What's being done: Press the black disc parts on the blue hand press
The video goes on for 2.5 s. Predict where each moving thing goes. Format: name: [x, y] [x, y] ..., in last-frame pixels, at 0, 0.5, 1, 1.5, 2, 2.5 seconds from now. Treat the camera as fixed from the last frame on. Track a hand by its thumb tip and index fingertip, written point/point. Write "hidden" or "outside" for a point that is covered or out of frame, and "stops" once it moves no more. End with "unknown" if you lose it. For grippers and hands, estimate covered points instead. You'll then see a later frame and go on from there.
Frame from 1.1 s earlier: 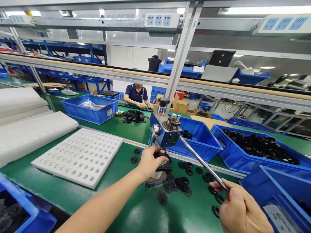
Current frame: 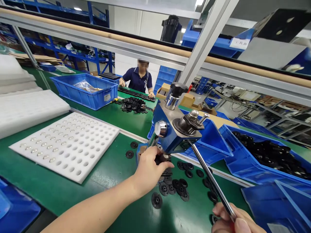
press lever with red knob: [212, 182] [212, 182] [215, 180] [216, 185] outside outside
black disc assembly: [163, 159] [162, 158] [161, 157] [161, 157] [147, 206] [145, 220]
left hand: [169, 162]/[162, 159] [167, 160]/[165, 158] [166, 159]/[162, 158] [168, 159]/[163, 159] [147, 196]/[145, 198] [147, 215]/[143, 222]

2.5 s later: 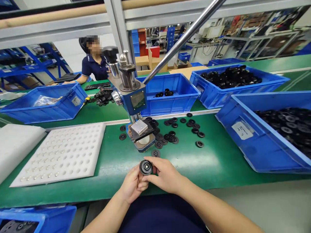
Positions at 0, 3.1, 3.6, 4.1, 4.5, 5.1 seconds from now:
right hand: [144, 177]/[142, 160] [172, 145]/[169, 136] [173, 144]/[171, 137] [167, 149]/[160, 143] [176, 147]/[170, 147] [172, 150]/[171, 147]

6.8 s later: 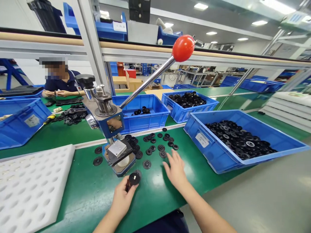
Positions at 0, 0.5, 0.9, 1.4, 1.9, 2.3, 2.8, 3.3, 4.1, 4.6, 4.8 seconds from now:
small white metal pin: [135, 177] [134, 178] [132, 178] [132, 179] [136, 184] [137, 187] [138, 190] [139, 184] [124, 157] [113, 139] [114, 139]
flat black disc: [134, 179] [134, 179] [132, 179] [132, 181] [135, 185] [135, 188] [137, 190] [138, 185] [112, 141] stops
small black round cap: [175, 147] [161, 164] [146, 180] [146, 180] [136, 183] [136, 187] [138, 189] [139, 184] hidden hidden hidden
left hand: [136, 182]/[136, 180] [136, 181]/[136, 183] [135, 182]/[136, 182] [136, 183]/[136, 182] [136, 187]/[140, 181] [133, 189]/[140, 183] [132, 191]/[141, 186] [138, 188]/[138, 185] [120, 140]/[117, 138] [120, 143]/[119, 139] [119, 144]/[119, 140]

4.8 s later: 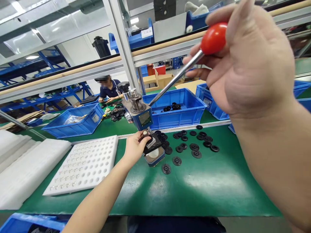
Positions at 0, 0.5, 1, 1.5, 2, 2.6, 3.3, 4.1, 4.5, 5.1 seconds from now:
press lever with red knob: [185, 69] [197, 114] [200, 114] [191, 126] [179, 129] [171, 129] [178, 131] [180, 130] [156, 89] [156, 89]
small white metal pin: [145, 133] [145, 133] [146, 133] [146, 134] hidden hidden hidden hidden [158, 164] [167, 181]
flat black disc: [145, 135] [146, 135] [146, 136] [146, 137] [144, 137] [145, 137] [146, 138] [147, 137] [158, 161] [167, 181]
left hand: [149, 137]/[149, 134] [150, 137]/[150, 135] [149, 136]/[150, 135] [150, 137]/[150, 135] [150, 136]/[148, 134] [151, 135]/[146, 134] [150, 136]/[147, 137] [151, 134]/[147, 135] [162, 160]/[158, 158] [165, 181]/[169, 178]
right hand: outside/[206, 15] [223, 106]/[216, 115] [224, 107]/[213, 107] [216, 132]/[209, 130] [211, 138]/[202, 135] [204, 145]/[197, 140] [201, 141]/[190, 136] [202, 140]/[195, 143] [223, 143]/[228, 124] [172, 180]/[169, 178]

